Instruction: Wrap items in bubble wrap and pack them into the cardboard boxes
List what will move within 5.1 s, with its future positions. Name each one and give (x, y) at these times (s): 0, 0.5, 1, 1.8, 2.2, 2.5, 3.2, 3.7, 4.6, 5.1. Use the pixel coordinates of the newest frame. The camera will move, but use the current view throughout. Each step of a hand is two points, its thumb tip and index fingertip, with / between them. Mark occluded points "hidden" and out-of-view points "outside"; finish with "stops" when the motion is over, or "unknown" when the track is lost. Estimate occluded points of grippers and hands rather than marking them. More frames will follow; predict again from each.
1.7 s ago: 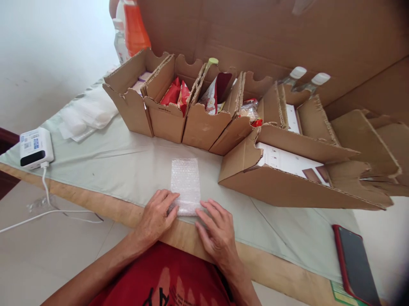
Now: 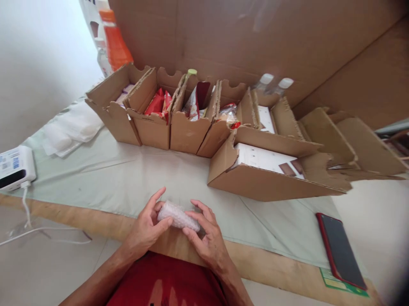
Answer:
bubble wrap sheet: (179, 218) (297, 198) (263, 151) (247, 148) (240, 145) (238, 155) (235, 157) (209, 172) (258, 172) (279, 221)
cardboard bin with white carton: (268, 172) (268, 172) (268, 172) (268, 172) (268, 172) (268, 172) (268, 172) (265, 193) (385, 209) (316, 218)
left hand: (172, 216)/(165, 188) (194, 188)/(192, 178) (193, 194)/(198, 188) (193, 194)/(200, 189) (193, 195)/(200, 191) (194, 195)/(200, 191) (226, 189)/(218, 158) (203, 201)/(201, 178) (258, 213)/(247, 164) (269, 297)/(269, 233)
right hand: (188, 226)/(186, 211) (308, 205)/(299, 190) (270, 146)/(272, 153) (256, 141)/(253, 145) (239, 150)/(238, 151) (238, 151)/(236, 153) (326, 200)/(329, 189) (305, 224)/(294, 212) unknown

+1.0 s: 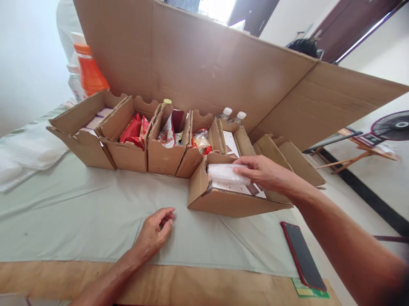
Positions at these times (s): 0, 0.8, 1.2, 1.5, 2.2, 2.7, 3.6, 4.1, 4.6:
bubble wrap sheet: (228, 174) (215, 172) (210, 169) (209, 177) (207, 179) (183, 198) (223, 197) (249, 238) (273, 233)
cardboard bin with white carton: (233, 191) (233, 191) (233, 191) (233, 191) (233, 191) (231, 216) (306, 226) (274, 231) (279, 213)
left hand: (171, 220)/(176, 212) (171, 220)/(178, 213) (171, 221)/(178, 215) (172, 220)/(178, 215) (201, 212)/(192, 181) (179, 230)/(177, 204) (227, 238)/(215, 190) outside/(243, 252) outside/(273, 269)
right hand: (233, 169)/(235, 175) (222, 165)/(220, 168) (209, 174)/(209, 173) (209, 173)/(209, 174) (278, 213)/(280, 202) (265, 241)/(257, 229) unknown

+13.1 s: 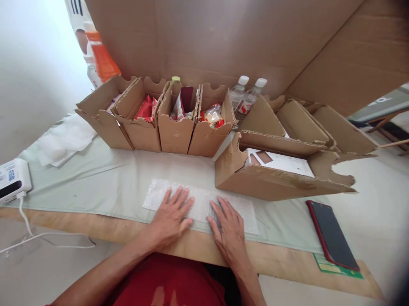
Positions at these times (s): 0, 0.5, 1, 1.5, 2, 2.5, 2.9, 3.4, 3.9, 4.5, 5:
bubble wrap sheet: (200, 205) (198, 204) (204, 225) (195, 218) (189, 216) (190, 193) (188, 190) (186, 195) (187, 199) (186, 201) (184, 197)
left hand: (193, 219)/(195, 200) (153, 198)/(149, 188) (162, 180)/(166, 175) (183, 169)/(183, 151) (162, 254)/(184, 240) (174, 206)/(178, 193) (172, 211)/(177, 195) (171, 214)/(176, 205) (171, 218)/(178, 209) (174, 212)/(180, 200) (172, 211)/(172, 197)
right hand: (210, 216)/(209, 202) (245, 209)/(249, 205) (237, 248)/(245, 226) (204, 272)/(205, 240) (210, 265)/(195, 254) (210, 240)/(206, 224) (200, 225)/(189, 219) (203, 222)/(199, 213) (196, 221)/(191, 213) (196, 220)/(193, 208) (192, 207)/(188, 198)

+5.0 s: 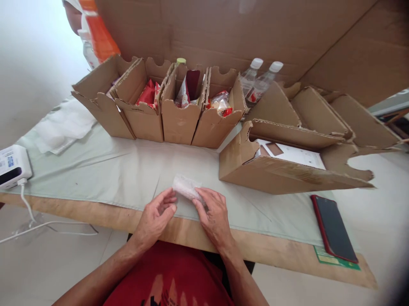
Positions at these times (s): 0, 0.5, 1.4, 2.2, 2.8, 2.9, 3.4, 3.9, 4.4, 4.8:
cardboard bin with white carton: (289, 163) (289, 163) (289, 163) (289, 163) (289, 163) (289, 163) (287, 181) (302, 181) (258, 164) (252, 159)
bubble wrap sheet: (187, 189) (195, 212) (351, 142) (256, 137) (254, 149) (254, 149) (229, 165) (227, 160) (222, 170) (229, 175)
left hand: (175, 202)/(175, 188) (190, 219)/(198, 202) (198, 195)/(198, 191) (195, 201)/(200, 198) (209, 202)/(213, 192) (229, 192)/(224, 159) (227, 196)/(215, 157) (231, 200)/(217, 145) (225, 218)/(211, 177) (227, 231)/(225, 191)
right hand: (195, 199)/(192, 190) (200, 219)/(204, 195) (387, 134)/(363, 138) (256, 140)/(249, 144) outside/(394, 144) outside (305, 202)/(321, 184) (339, 207)/(350, 175) (305, 167)/(309, 150) (283, 165)/(285, 144)

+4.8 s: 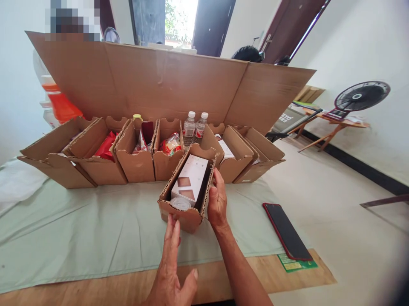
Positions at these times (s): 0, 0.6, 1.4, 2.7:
cardboard bin with white carton: (190, 187) (204, 165) (200, 151) (200, 151)
bubble wrap sheet: (180, 204) (202, 176) hidden hidden
cardboard bin with clear snack bag: (169, 149) (169, 149) (169, 149) (217, 233)
left hand: (188, 266)/(176, 222) (217, 229)/(210, 193) (160, 254)/(171, 232) (159, 263)/(154, 229)
right hand: (214, 187)/(215, 169) (228, 181)/(213, 181) (194, 178)/(194, 168) (239, 279)/(243, 248)

